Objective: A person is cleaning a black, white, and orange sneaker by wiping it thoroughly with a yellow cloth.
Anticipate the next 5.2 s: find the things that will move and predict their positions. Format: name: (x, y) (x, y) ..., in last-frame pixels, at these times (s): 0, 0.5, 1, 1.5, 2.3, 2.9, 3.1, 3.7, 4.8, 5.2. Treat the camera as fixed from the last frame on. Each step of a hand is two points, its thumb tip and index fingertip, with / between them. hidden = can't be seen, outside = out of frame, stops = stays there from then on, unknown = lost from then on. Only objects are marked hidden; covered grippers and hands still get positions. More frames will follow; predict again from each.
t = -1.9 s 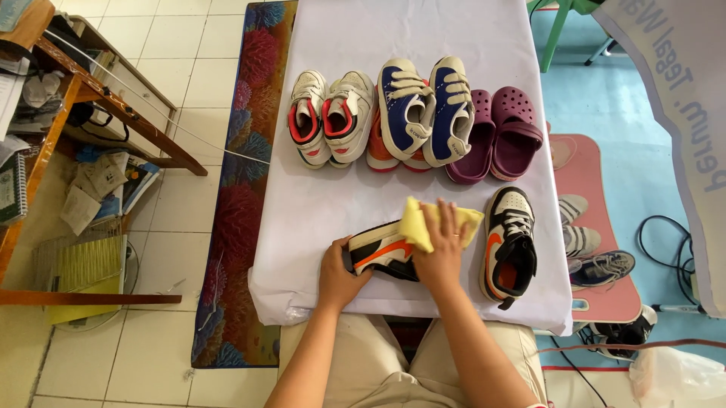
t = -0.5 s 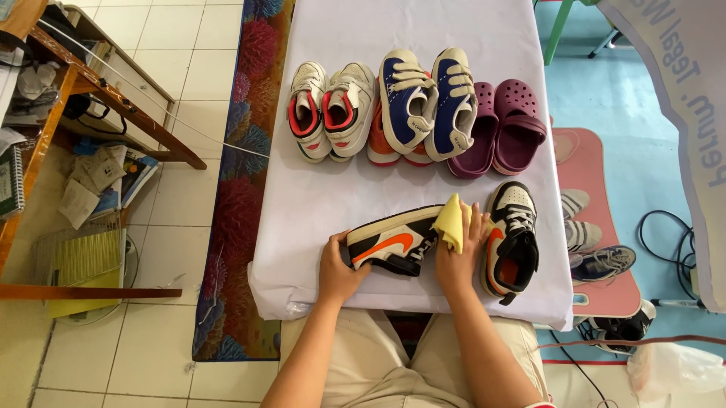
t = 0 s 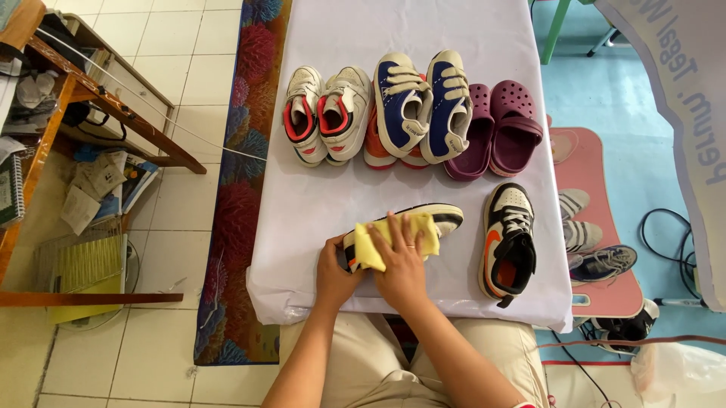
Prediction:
yellow cloth: (394, 239) (381, 239) (449, 224) (437, 225) (375, 255) (384, 266) (387, 264) (438, 217) (451, 228) (403, 242)
right hand: (376, 265)/(367, 228) (361, 260)/(357, 228) (442, 234)/(456, 207) (412, 237)/(421, 205) (355, 278)/(350, 249) (375, 291)/(361, 262) (382, 291)/(365, 261) (428, 237)/(438, 199) (443, 233)/(461, 208) (395, 269)/(382, 226)

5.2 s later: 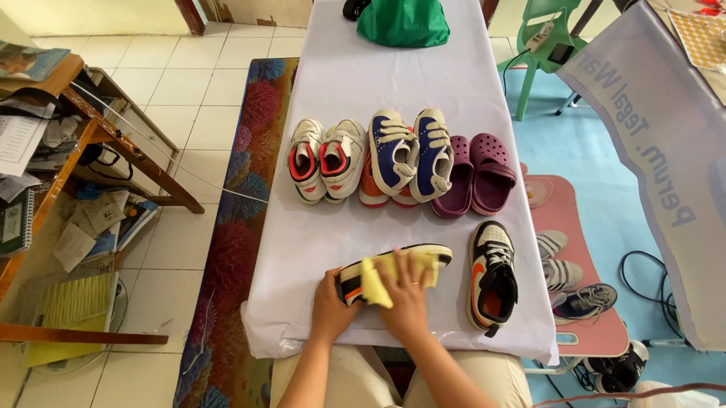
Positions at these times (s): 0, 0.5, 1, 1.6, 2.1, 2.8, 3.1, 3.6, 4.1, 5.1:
yellow cloth: (396, 277) (414, 269) (413, 260) (383, 272) (436, 261) (396, 278) (423, 267) (418, 261) (368, 286) (409, 266)
right hand: (388, 304)/(377, 261) (402, 292)/(403, 253) (391, 281)/(395, 243) (368, 298)/(361, 260) (429, 272)/(442, 246) (381, 302)/(379, 265) (415, 286)/(417, 250) (396, 279)/(403, 244) (355, 313)/(346, 278) (392, 290)/(393, 249)

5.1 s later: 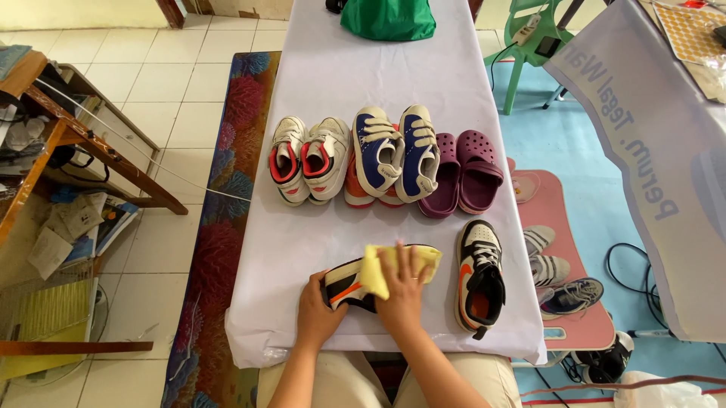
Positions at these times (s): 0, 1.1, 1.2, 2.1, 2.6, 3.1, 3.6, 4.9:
yellow cloth: (396, 267) (390, 281) (384, 284) (390, 281) (408, 273) (408, 273) (408, 272) (350, 287)
right hand: (380, 293)/(379, 251) (379, 297)/(375, 265) (371, 302)/(364, 271) (374, 299)/(373, 267) (400, 285)/(401, 256) (396, 283)/(400, 257) (396, 283)/(401, 258) (338, 312)/(328, 280)

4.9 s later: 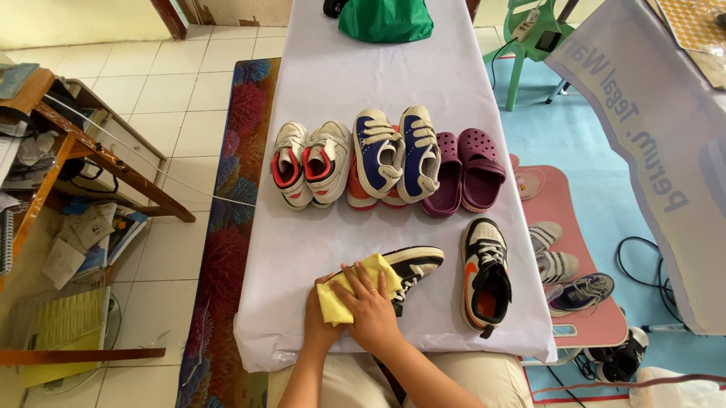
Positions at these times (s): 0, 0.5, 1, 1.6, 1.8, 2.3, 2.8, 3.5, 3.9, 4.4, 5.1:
yellow cloth: (355, 289) (421, 263) (408, 269) (391, 281) (410, 274) (409, 276) (409, 275) (408, 270) (421, 263) (372, 278) (390, 269)
right hand: (344, 314)/(332, 283) (415, 286)/(411, 246) (392, 293)/(392, 252) (382, 304)/(374, 265) (400, 291)/(397, 259) (399, 289)/(398, 261) (395, 292)/(392, 260) (401, 297)/(395, 252) (419, 284)/(418, 245) (365, 308)/(347, 269) (376, 295)/(368, 255)

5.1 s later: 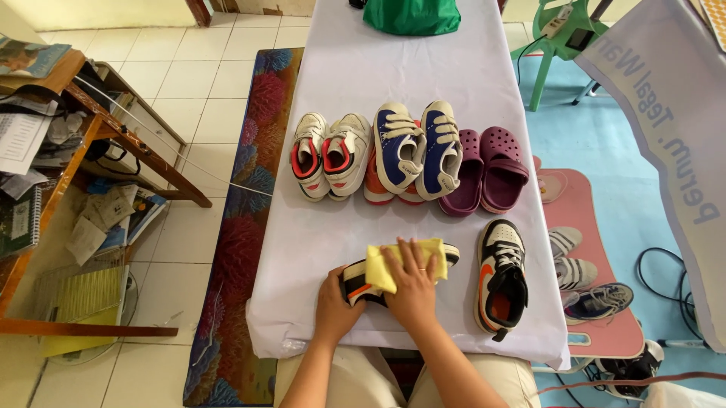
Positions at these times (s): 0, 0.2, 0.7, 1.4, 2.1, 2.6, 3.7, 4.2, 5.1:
yellow cloth: (404, 264) (422, 263) (441, 258) (402, 282) (421, 275) (437, 262) (387, 285) (389, 286) (440, 261)
right hand: (388, 289)/(382, 249) (406, 288)/(407, 245) (439, 277)/(439, 242) (396, 309)/(382, 268) (417, 292)/(409, 260) (434, 281)/(432, 244) (382, 309)/(366, 273) (381, 307)/(367, 275) (436, 282)/(437, 244)

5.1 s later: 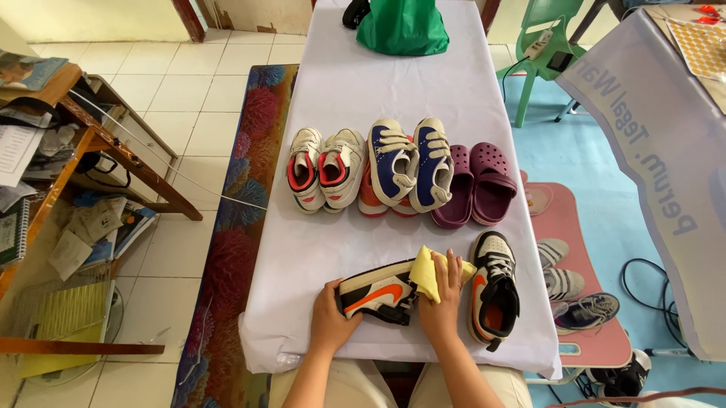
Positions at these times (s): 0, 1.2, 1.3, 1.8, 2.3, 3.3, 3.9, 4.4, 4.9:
yellow cloth: (434, 272) (431, 283) (431, 284) (431, 282) (431, 282) (364, 297) (422, 284) (435, 278) (416, 269)
right hand: (431, 293)/(432, 256) (421, 289)/(432, 266) (422, 290)/(432, 266) (423, 290)/(432, 266) (424, 291)/(433, 267) (355, 319)/(341, 288) (410, 295)/(414, 268) (428, 291)/(435, 261) (397, 289)/(397, 256)

